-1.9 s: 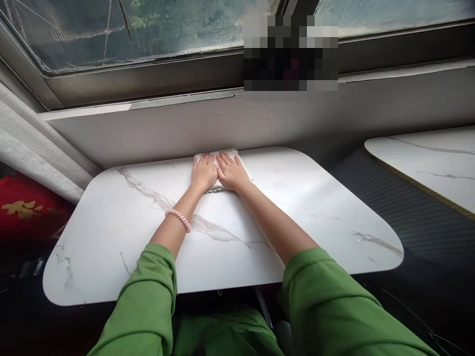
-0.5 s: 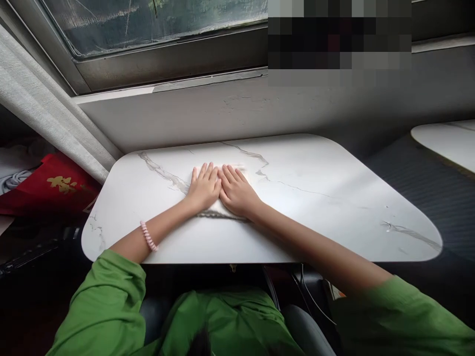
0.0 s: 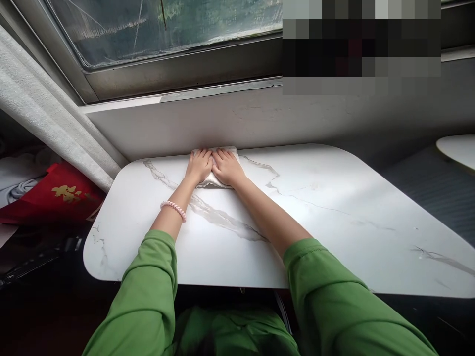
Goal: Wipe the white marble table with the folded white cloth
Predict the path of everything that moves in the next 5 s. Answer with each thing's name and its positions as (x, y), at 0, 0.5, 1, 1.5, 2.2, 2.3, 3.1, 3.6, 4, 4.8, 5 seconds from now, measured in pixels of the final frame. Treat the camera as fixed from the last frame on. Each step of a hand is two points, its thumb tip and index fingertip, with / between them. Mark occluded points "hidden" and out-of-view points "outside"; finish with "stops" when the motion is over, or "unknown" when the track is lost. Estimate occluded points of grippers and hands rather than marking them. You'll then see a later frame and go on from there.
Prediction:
folded white cloth: (215, 168) (213, 203) (200, 250) (186, 171) (174, 225) (167, 242) (149, 197) (145, 175) (136, 193) (120, 231) (131, 200)
left hand: (209, 159)/(211, 152) (210, 192)/(211, 179) (196, 246)/(198, 220) (183, 166)/(184, 156) (168, 219)/(172, 200) (160, 233)/(165, 211) (141, 188)/(149, 176) (142, 166)/(146, 159) (130, 184)/(135, 174) (112, 219)/(121, 202) (126, 189)/(133, 179)
right hand: (212, 163)/(212, 152) (211, 198)/(211, 181) (200, 259)/(193, 223) (184, 169)/(185, 157) (169, 227)/(170, 202) (161, 245)/(162, 216) (137, 203)/(143, 180) (138, 179)/(143, 162) (125, 199)/(132, 179) (105, 242)/(115, 211) (119, 206)/(128, 184)

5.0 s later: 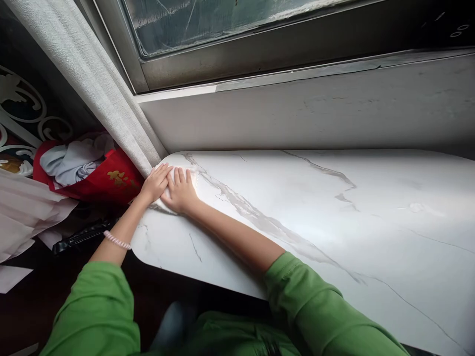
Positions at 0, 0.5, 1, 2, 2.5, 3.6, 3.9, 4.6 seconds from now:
folded white cloth: (170, 189) (181, 166) (180, 180) (209, 212) (213, 164) (270, 258) (292, 286) (292, 171)
left hand: (166, 178)/(173, 168) (176, 156)/(182, 148) (177, 169)/(181, 160) (202, 201)/(207, 184) (209, 155)/(212, 147) (274, 253)/(268, 217) (293, 282)/(292, 241) (292, 166)/(287, 149)
right hand: (160, 194)/(169, 173) (170, 167)/(178, 153) (173, 184)/(179, 165) (201, 220)/(202, 192) (207, 168)/(209, 151) (271, 270)/(262, 230) (292, 301)/(296, 255) (298, 164)/(287, 153)

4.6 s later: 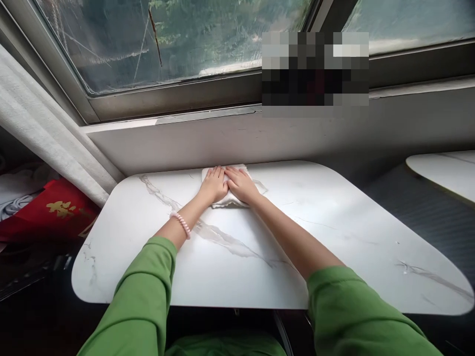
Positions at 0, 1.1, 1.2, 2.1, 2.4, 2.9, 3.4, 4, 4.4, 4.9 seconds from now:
folded white cloth: (227, 186) (290, 276) (290, 275) (268, 179) (266, 176) (277, 198) (336, 272) (309, 184) (299, 172) (344, 202)
left hand: (225, 182)/(222, 169) (301, 273)/(285, 237) (302, 276)/(286, 239) (268, 174)/(266, 162) (268, 169)/(266, 159) (282, 191)/(277, 177) (351, 274)/(336, 239) (313, 179)/(313, 172) (300, 170)/(295, 159) (351, 206)/(341, 183)
right hand: (229, 180)/(222, 172) (296, 271)/(288, 241) (296, 271)/(289, 242) (270, 171)/(264, 162) (269, 167)/(264, 159) (282, 189)/(277, 177) (347, 269)/(340, 235) (310, 177)/(309, 167) (302, 165)/(299, 156) (343, 196)/(341, 182)

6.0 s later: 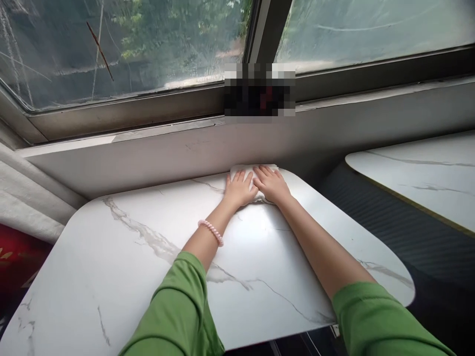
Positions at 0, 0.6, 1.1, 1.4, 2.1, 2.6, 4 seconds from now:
folded white cloth: (253, 184) (146, 212) (82, 235) (87, 234) (207, 201) (316, 219) (62, 296)
left hand: (256, 185)/(251, 173) (140, 216)/(142, 202) (72, 230)/(80, 223) (83, 226)/(87, 216) (203, 193)/(198, 185) (319, 208)/(303, 193) (50, 285)/(61, 262)
right hand: (255, 179)/(254, 169) (142, 208)/(147, 193) (78, 232)/(87, 214) (83, 232)/(89, 215) (209, 198)/(204, 186) (321, 212)/(309, 198) (47, 293)/(63, 261)

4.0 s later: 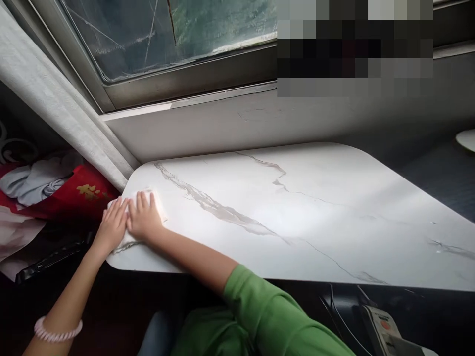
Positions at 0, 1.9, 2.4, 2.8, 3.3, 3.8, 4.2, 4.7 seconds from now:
folded white cloth: (134, 221) hidden (282, 215) (148, 221) (132, 216) (179, 196) (317, 184) (389, 178)

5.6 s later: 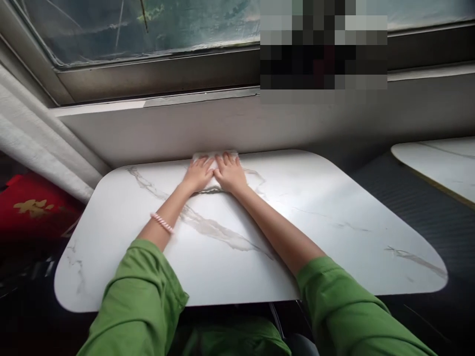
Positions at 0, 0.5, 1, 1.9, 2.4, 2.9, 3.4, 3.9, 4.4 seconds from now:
folded white cloth: (215, 173) (113, 196) (121, 189) (308, 170) (317, 176) (279, 185) (136, 204) (94, 242) (195, 205)
left hand: (211, 170)/(212, 160) (108, 196)/(110, 184) (124, 186)/(126, 174) (313, 165)/(303, 154) (325, 174)/(314, 162) (280, 183)/(275, 170) (135, 205)/(136, 190) (90, 240)/(90, 224) (196, 203)/(186, 190)
right hand: (215, 169)/(217, 156) (111, 192)/(114, 177) (125, 186)/(126, 173) (314, 163)/(308, 155) (326, 170)/(318, 161) unknown

